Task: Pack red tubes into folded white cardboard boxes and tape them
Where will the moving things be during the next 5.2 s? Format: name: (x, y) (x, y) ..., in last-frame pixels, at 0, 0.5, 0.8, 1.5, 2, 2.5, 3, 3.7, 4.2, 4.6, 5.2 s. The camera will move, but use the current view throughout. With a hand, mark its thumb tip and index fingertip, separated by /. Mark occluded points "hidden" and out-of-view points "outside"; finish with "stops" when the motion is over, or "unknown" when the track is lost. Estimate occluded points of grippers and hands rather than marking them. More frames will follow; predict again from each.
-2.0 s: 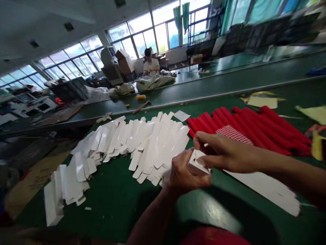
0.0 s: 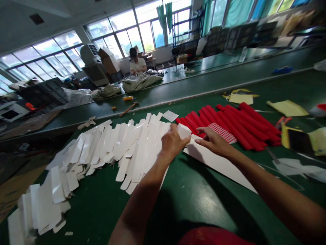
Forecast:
long white cardboard box: (173, 150) (160, 164) stops
long white cardboard box: (222, 164) (225, 159) (220, 163) (195, 161) (190, 155) (184, 158) (189, 161) (187, 163) (186, 161) (187, 164) (187, 171)
left hand: (188, 135)/(176, 126) (191, 156)/(185, 147) (199, 155)/(188, 148) (196, 139)/(189, 136) (202, 145)/(195, 137) (199, 150)/(189, 136) (185, 158)/(182, 141) (181, 152)/(184, 145) (184, 145)/(183, 135) (182, 147)/(186, 137) (205, 166)/(176, 142)
right hand: (194, 141)/(195, 133) (215, 159)/(217, 154) (214, 160)/(214, 162) (186, 166)/(185, 149) (181, 167)/(184, 159) (196, 151)/(195, 139) (185, 152)/(183, 139) (194, 152)/(193, 149) (194, 152)/(192, 149) (188, 144)/(186, 141) (188, 157)/(181, 156)

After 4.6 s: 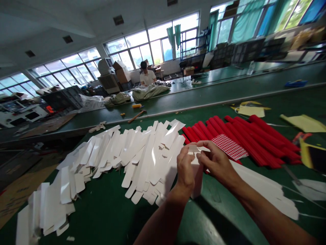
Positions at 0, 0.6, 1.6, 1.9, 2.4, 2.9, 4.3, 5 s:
long white cardboard box: (197, 171) (197, 179) (197, 180) (196, 177) (199, 181) (197, 185) (182, 176) (187, 177)
long white cardboard box: (252, 182) (252, 182) (252, 182) (252, 182) (252, 182) (252, 182) (252, 182) (202, 166)
left hand: (191, 155)/(195, 146) (215, 176)/(185, 151) (206, 173)/(185, 155) (213, 175)/(185, 154) (212, 177)/(190, 157) (213, 183)/(193, 163) (184, 147)/(168, 133) (192, 147)/(183, 143)
right hand: (197, 153)/(195, 149) (198, 166)/(190, 165) (202, 169)/(201, 171) (195, 169)/(198, 169) (203, 171)/(204, 173) (198, 175)/(203, 171) (209, 156)/(214, 157) (202, 178)/(208, 162)

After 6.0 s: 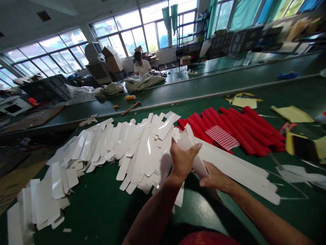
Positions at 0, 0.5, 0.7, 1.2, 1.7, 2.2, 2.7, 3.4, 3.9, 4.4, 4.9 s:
long white cardboard box: (179, 191) (179, 191) (179, 191) (179, 191) (179, 191) (179, 191) (179, 191) (179, 191) (179, 191) (179, 191) (170, 173)
long white cardboard box: (199, 165) (193, 160) (196, 158) (227, 167) (217, 168) (216, 171) (217, 173) (218, 174) (230, 181) (244, 189) (231, 202)
long white cardboard box: (237, 170) (237, 170) (237, 170) (237, 170) (237, 170) (237, 170) (237, 170) (237, 170) (237, 170) (237, 170) (224, 162)
left hand: (202, 143)/(185, 133) (195, 143)/(178, 134) (203, 152)/(186, 142) (219, 160)/(215, 146) (208, 152)/(209, 144) (207, 155)/(211, 143) (227, 168)/(203, 147) (229, 178)/(201, 152) (238, 186)/(208, 159) (230, 180)/(217, 162) (188, 147)/(184, 131)
right hand: (200, 184)/(190, 169) (206, 159)/(200, 146) (199, 162)/(200, 144) (230, 167)/(224, 158) (221, 163)/(221, 155) (215, 153)/(212, 147) (215, 156)/(208, 157) (220, 167)/(216, 163) (228, 173)/(232, 178) (228, 175)/(238, 173) (232, 173)/(230, 162)

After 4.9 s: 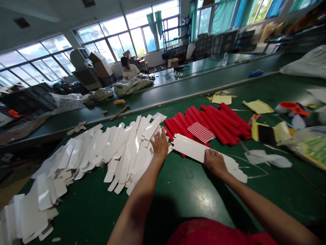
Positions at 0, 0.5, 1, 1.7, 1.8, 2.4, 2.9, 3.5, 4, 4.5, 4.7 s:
long white cardboard box: (148, 167) (147, 174) stops
long white cardboard box: (171, 175) (162, 186) stops
long white cardboard box: (201, 153) (186, 156) (182, 153) (184, 151) (183, 152) (184, 159) (182, 160) (178, 158) (180, 160) stops
left hand: (168, 143)/(163, 129) (174, 142)/(175, 135) (184, 143)/(178, 141) (187, 141)/(179, 136) (186, 145)/(175, 137) (187, 146)/(188, 146) (178, 143)/(180, 135) (167, 142)/(175, 139) (203, 161)/(174, 140) (196, 157)/(173, 143) (192, 157)/(173, 144)
right hand: (207, 162)/(206, 152) (192, 170)/(190, 155) (176, 164)/(182, 151) (179, 163)/(184, 157) (179, 170)/(181, 159) (192, 145)/(193, 147) (189, 146)/(185, 147) (185, 145)/(179, 146) (182, 155)/(179, 150) (182, 151)/(186, 155) (185, 153)/(186, 156)

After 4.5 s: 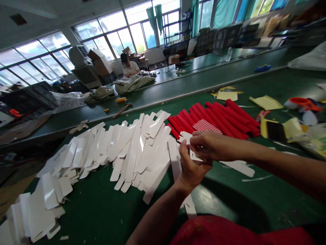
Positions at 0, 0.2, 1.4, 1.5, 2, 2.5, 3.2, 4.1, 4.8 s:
long white cardboard box: (180, 180) (180, 180) (180, 180) (180, 180) (173, 170) hidden hidden hidden hidden
long white cardboard box: (196, 160) (196, 160) (189, 155) (185, 156) (167, 169) (168, 165) stops
long white cardboard box: (229, 163) (229, 163) (229, 163) (229, 163) (211, 148) (203, 159) (202, 154) (217, 155) (223, 157)
left hand: (210, 155)/(185, 141) (205, 155)/(184, 142) (197, 146)/(175, 134) (190, 138)/(168, 129) (180, 134)/(165, 123) (203, 140)/(188, 134) (207, 137)/(191, 127) (211, 148)/(200, 143) (218, 152)/(213, 144)
right hand: (196, 149)/(201, 154) (199, 151)/(201, 154) (197, 135)/(198, 138) (198, 135)/(201, 139) (214, 150)/(217, 151) (196, 164)/(192, 153) (194, 163)/(197, 150) (210, 151)/(210, 147) (222, 152)/(224, 149)

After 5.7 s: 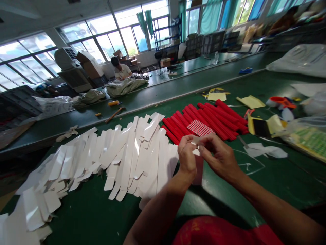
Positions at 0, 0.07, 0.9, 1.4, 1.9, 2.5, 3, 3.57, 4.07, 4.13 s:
long white cardboard box: (197, 163) (197, 163) (198, 161) (200, 162) (200, 164) (202, 161) (195, 157) (216, 159) (200, 148) (198, 150)
thin white plastic strap: (250, 165) (250, 165) (250, 165) (250, 165) (250, 165) (250, 165) (250, 165) (250, 165) (279, 149) (299, 143)
left hand: (194, 147)/(194, 139) (194, 146)/(193, 140) (212, 161)/(188, 142) (212, 160)/(189, 144) (210, 161)/(187, 145) (210, 159)/(194, 147) (180, 130)/(166, 129) (221, 165)/(211, 146) (210, 146)/(197, 146) (207, 145)/(193, 144)
right hand: (201, 146)/(200, 143) (201, 146)/(201, 141) (202, 157)/(198, 153) (206, 157)/(201, 153) (203, 159)/(206, 157) (202, 156)/(208, 152) (203, 176)/(205, 163) (248, 140)/(242, 143) (270, 157)/(270, 158) (275, 152)/(276, 153)

